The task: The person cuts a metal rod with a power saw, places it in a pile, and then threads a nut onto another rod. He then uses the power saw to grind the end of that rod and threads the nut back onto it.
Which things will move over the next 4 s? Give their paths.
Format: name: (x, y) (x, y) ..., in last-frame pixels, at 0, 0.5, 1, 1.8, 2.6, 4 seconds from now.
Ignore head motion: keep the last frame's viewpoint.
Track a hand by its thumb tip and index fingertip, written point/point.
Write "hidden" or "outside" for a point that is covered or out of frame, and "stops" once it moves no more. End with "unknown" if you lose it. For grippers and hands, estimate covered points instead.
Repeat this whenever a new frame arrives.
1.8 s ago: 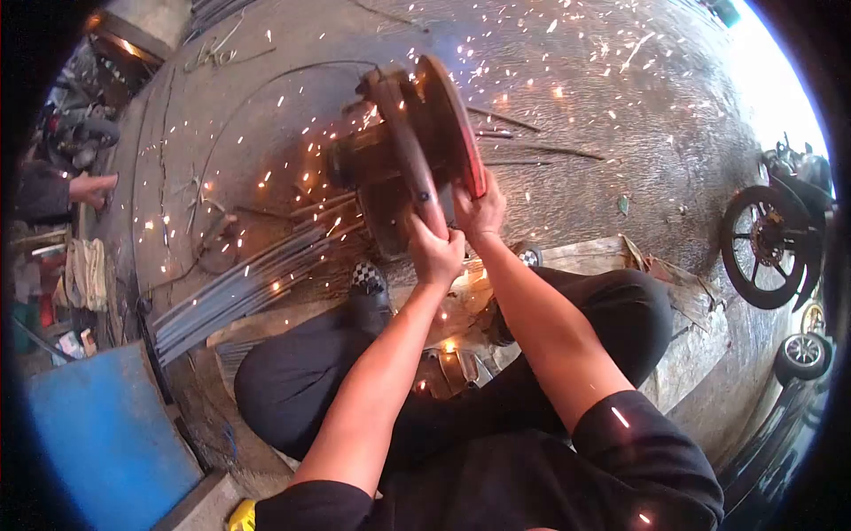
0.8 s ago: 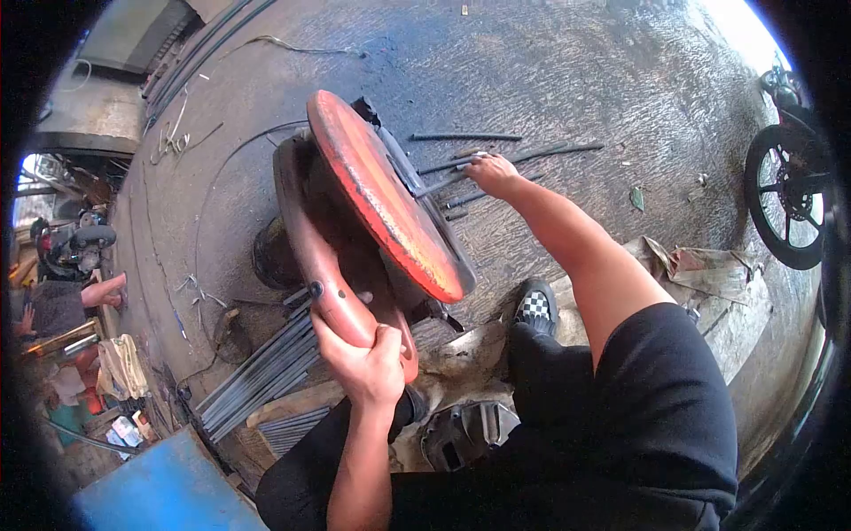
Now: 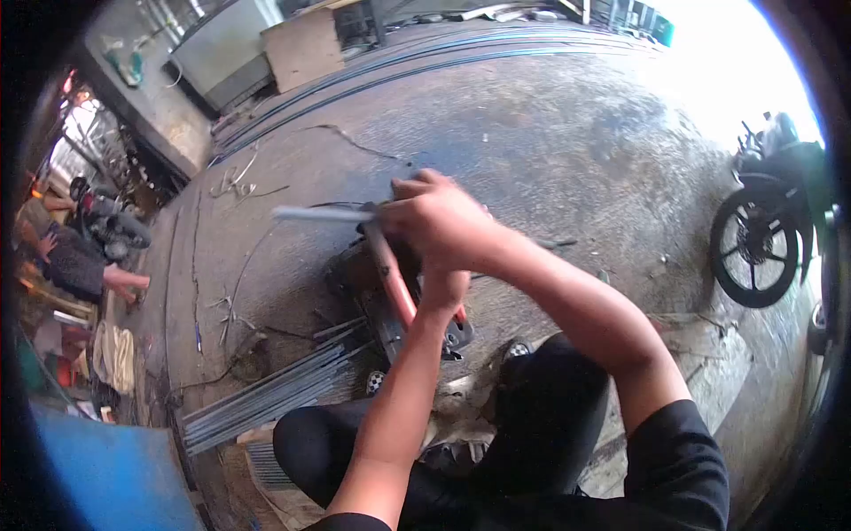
red chop saw: (406, 285) (416, 285) (416, 288) (419, 254) (425, 225) (425, 226)
grey metal rod: (379, 216) (371, 258) (373, 256) (504, 203) (496, 293) (496, 289)
left hand: (468, 232)/(458, 209) (351, 248)/(378, 243) (366, 243)/(394, 242) (422, 279)/(379, 252) (386, 236)/(365, 229) (387, 235)/(368, 227)
right hand: (408, 231)/(389, 211) (407, 240)/(396, 256) (408, 269)/(423, 226) (498, 199)/(483, 207) (479, 277)/(476, 287) (475, 281)/(471, 272)

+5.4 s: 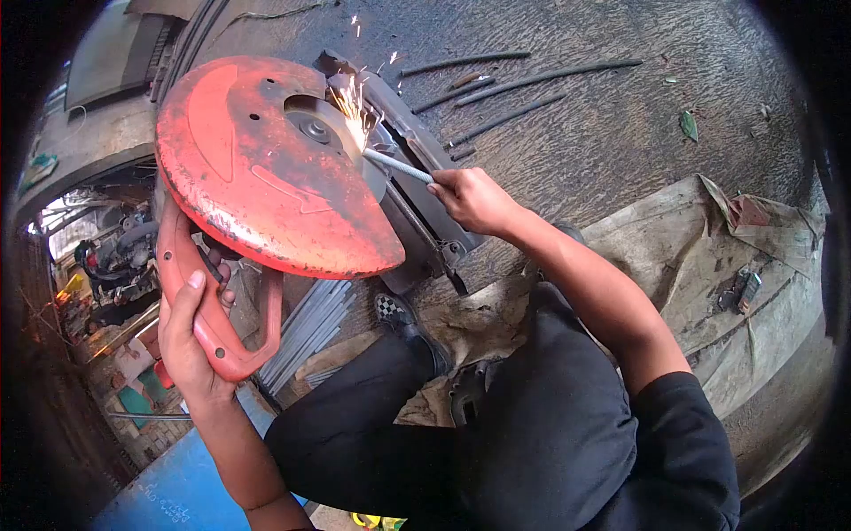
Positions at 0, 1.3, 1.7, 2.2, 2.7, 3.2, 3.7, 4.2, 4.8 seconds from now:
right hand: (434, 190)/(442, 192) (437, 192)/(448, 197) (438, 195)/(445, 194) (445, 199)/(434, 173) (445, 188)/(436, 189) (437, 198)/(429, 179) (440, 201)/(425, 173) (443, 186)/(437, 189) (431, 199)/(425, 194)

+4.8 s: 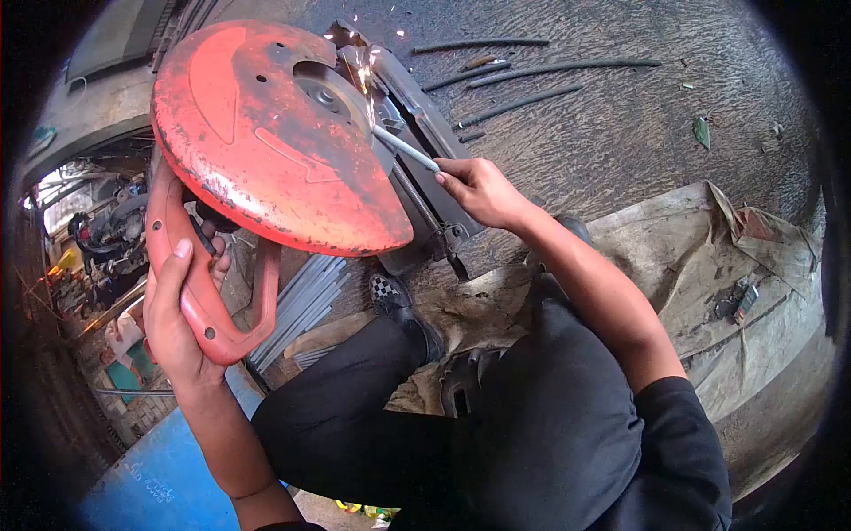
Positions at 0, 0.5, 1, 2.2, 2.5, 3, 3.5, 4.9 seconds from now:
grey metal rod: (481, 186) (484, 182) (490, 179) (523, 132) (514, 82) (514, 67) (520, 58) (518, 56)
left hand: (180, 243)/(184, 216) (179, 241)/(183, 217) (182, 241)/(185, 219) (177, 240)/(183, 220) (165, 235)/(173, 215) (167, 236)/(176, 216) (167, 237)/(176, 215) (169, 239)/(168, 207)
right hand: (439, 179)/(433, 173) (447, 180)/(439, 156) (455, 164)/(462, 179) (462, 127)/(475, 130) (449, 100)/(458, 94) (439, 96)/(446, 89) stops

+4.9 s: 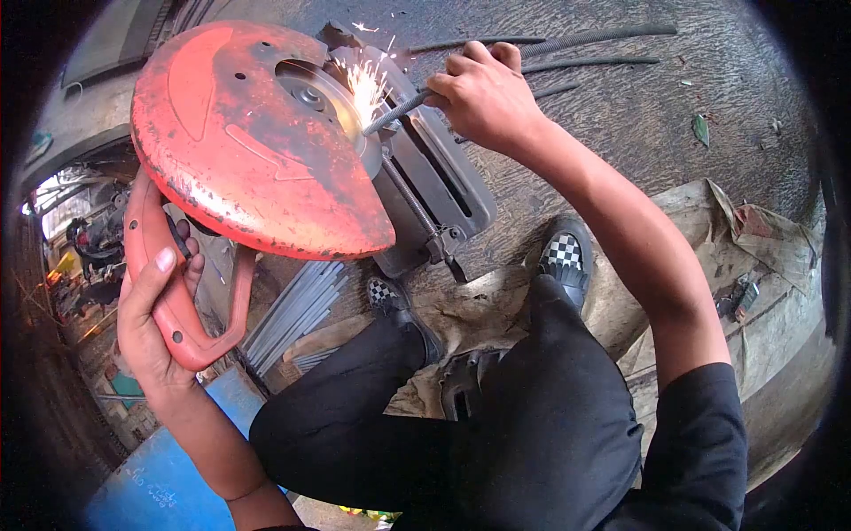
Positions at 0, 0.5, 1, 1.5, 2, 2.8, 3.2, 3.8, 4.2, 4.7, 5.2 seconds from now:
grey metal rod: (513, 54) (522, 60) (509, 55) (512, 54) (501, 134) (487, 154) (490, 166) (476, 175) (478, 178) (498, 168) (505, 156)
right hand: (438, 98)/(444, 91) (454, 96)/(458, 85) (431, 95)/(438, 86) (439, 100)/(442, 92) (474, 122)/(486, 155) (454, 145)/(483, 166) (437, 153)/(460, 167) (433, 167)/(452, 172) (441, 175)/(447, 166) (443, 152)/(456, 161) (440, 148)/(452, 157)

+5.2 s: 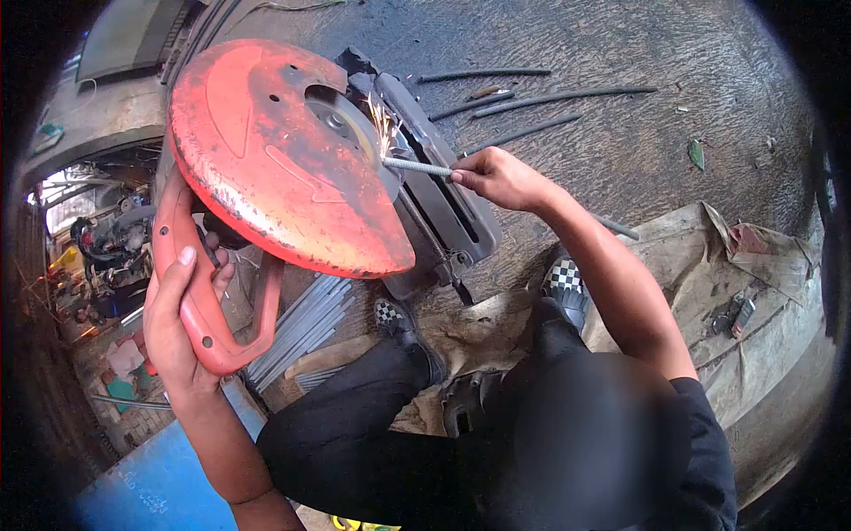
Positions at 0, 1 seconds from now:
grey metal rod: (513, 186) (496, 99)
right hand: (453, 177)/(464, 185) (437, 129)/(459, 121)

